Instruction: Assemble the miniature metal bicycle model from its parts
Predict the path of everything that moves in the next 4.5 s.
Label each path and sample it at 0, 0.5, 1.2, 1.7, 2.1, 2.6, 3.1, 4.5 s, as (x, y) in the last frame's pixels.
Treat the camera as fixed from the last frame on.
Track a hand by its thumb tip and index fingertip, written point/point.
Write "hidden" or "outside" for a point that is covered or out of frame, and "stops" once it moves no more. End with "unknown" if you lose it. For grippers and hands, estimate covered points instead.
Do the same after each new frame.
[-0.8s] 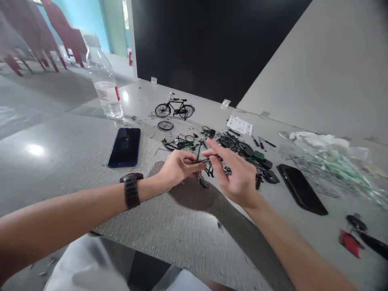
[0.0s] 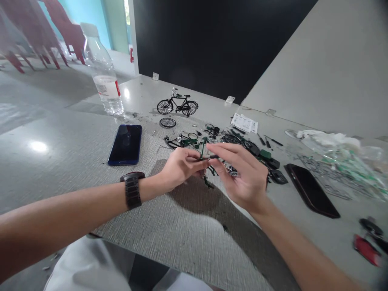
green miniature bicycle frame: (205, 158) (205, 158) (204, 158) (206, 158) (205, 159) (206, 150) (209, 138) (211, 138)
small black screwdriver: (210, 158) (216, 159) (214, 157) (219, 158) (220, 159) (227, 161) (224, 158) (220, 160)
left hand: (217, 164)/(206, 168) (216, 165)/(206, 168) (214, 163)/(204, 168) (215, 165)/(202, 168) (216, 165)/(204, 167) (212, 158)/(200, 164) (206, 148)/(211, 134) (206, 148)/(212, 138)
right hand: (217, 159)/(206, 147) (215, 158)/(208, 154) (218, 158)/(208, 150) (217, 157)/(212, 151) (215, 156)/(212, 158) (214, 158)/(219, 159) (215, 157)/(215, 154) (214, 159)/(212, 163)

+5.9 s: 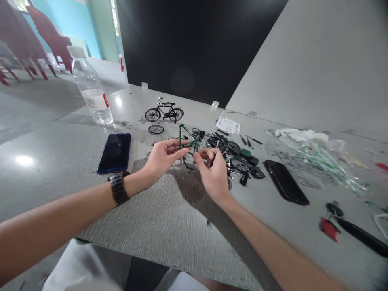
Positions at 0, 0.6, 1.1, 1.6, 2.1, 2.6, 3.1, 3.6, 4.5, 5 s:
green miniature bicycle frame: (188, 145) (183, 149) (179, 148) (178, 146) (180, 146) (181, 148) (182, 150) (184, 150) (190, 154) (190, 151)
small black screwdriver: (216, 150) (213, 152) (207, 148) hidden hidden hidden hidden hidden hidden hidden
left hand: (190, 150)/(189, 143) (191, 151)/(192, 157) (190, 152)/(191, 156) (188, 153)/(188, 156) (189, 155)/(187, 154) (188, 157)/(190, 157) (190, 158)/(189, 157) (189, 153)/(191, 154) (189, 170)/(184, 147) (188, 167)/(183, 144)
right hand: (197, 152)/(210, 159) (193, 155)/(207, 162) (211, 141)/(202, 151) (198, 126)/(199, 129) (195, 121)/(195, 124) (204, 154)/(202, 157) (198, 161)/(194, 163) (194, 161)/(196, 163) (198, 158)/(200, 164) (200, 156)/(202, 160)

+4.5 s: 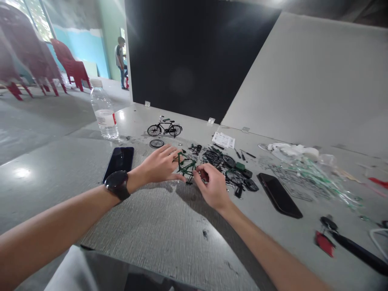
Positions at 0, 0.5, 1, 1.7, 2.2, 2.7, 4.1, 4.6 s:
left hand: (185, 181)/(182, 161) (185, 179)/(180, 157) (190, 174)/(189, 162) (194, 169)/(196, 168) (193, 167)/(192, 169) (194, 168)/(192, 173) stops
right hand: (194, 171)/(196, 176) (195, 169)/(197, 172) (195, 170)/(196, 174) (191, 175)/(190, 174) (200, 170)/(198, 167) (201, 167)/(196, 168) stops

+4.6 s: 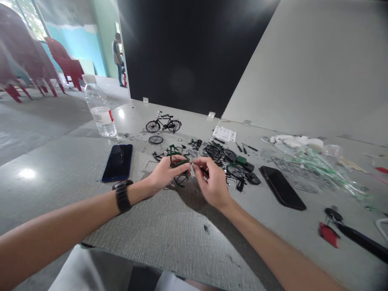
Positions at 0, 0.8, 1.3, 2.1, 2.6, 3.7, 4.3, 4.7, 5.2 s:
green miniature bicycle frame: (179, 162) (177, 160) (171, 155) (167, 149) (172, 151) (166, 150) (155, 142) (156, 142) (162, 147)
small black screwdriver: (202, 169) (207, 168) (210, 163) (200, 167) (200, 165) (196, 155) (193, 141) (194, 144) (198, 148)
left hand: (192, 163)/(190, 168) (191, 161)/(189, 166) (183, 152)/(182, 156) (180, 147)/(179, 152) (183, 152)/(183, 153) (178, 147)/(177, 151) (167, 137)/(168, 144) (166, 138)/(168, 143) (172, 145)/(172, 148)
right hand: (195, 166)/(193, 164) (201, 161)/(196, 160) (201, 159)/(199, 157) (195, 167)/(190, 164) (198, 165)/(193, 159) (200, 157)/(194, 154) (196, 138)/(192, 140) (196, 143)/(193, 145) (201, 149)/(198, 150)

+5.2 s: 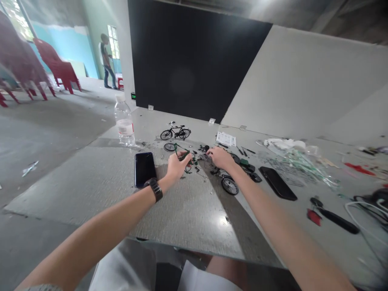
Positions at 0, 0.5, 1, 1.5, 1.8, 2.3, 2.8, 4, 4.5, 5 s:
green miniature bicycle frame: (182, 155) (184, 156) (184, 157) (185, 156) (185, 156) (185, 157) (186, 157) (186, 157) (189, 158) (194, 162)
small black screwdriver: (207, 154) (208, 156) (208, 155) (208, 156) (208, 155) (208, 157) (208, 157) (209, 156) (214, 160) (216, 169)
left hand: (192, 154)/(191, 156) (193, 155)/(192, 158) (194, 155)/(192, 159) (194, 156)/(194, 159) (195, 155)/(194, 159) (195, 156)/(194, 159) (196, 156)/(195, 159) (195, 156)/(194, 160) (199, 159)/(198, 162) (202, 165)/(201, 166)
right hand: (210, 155)/(207, 155) (211, 156)/(207, 156) (210, 156)/(207, 157) (210, 156)/(207, 158) (210, 156)/(207, 157) (211, 156)/(207, 157) (211, 157)/(206, 157) (211, 156)/(206, 157) (211, 159)/(207, 158) (210, 165)/(205, 164)

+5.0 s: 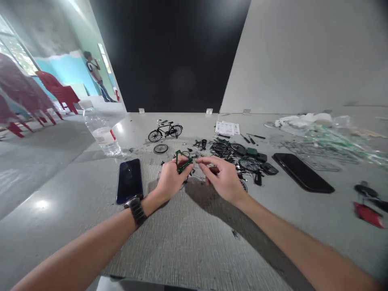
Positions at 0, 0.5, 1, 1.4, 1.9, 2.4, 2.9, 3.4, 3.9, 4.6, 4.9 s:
green miniature bicycle frame: (182, 162) (185, 163) (188, 164) (189, 166) (190, 165) (193, 164) (196, 163) stops

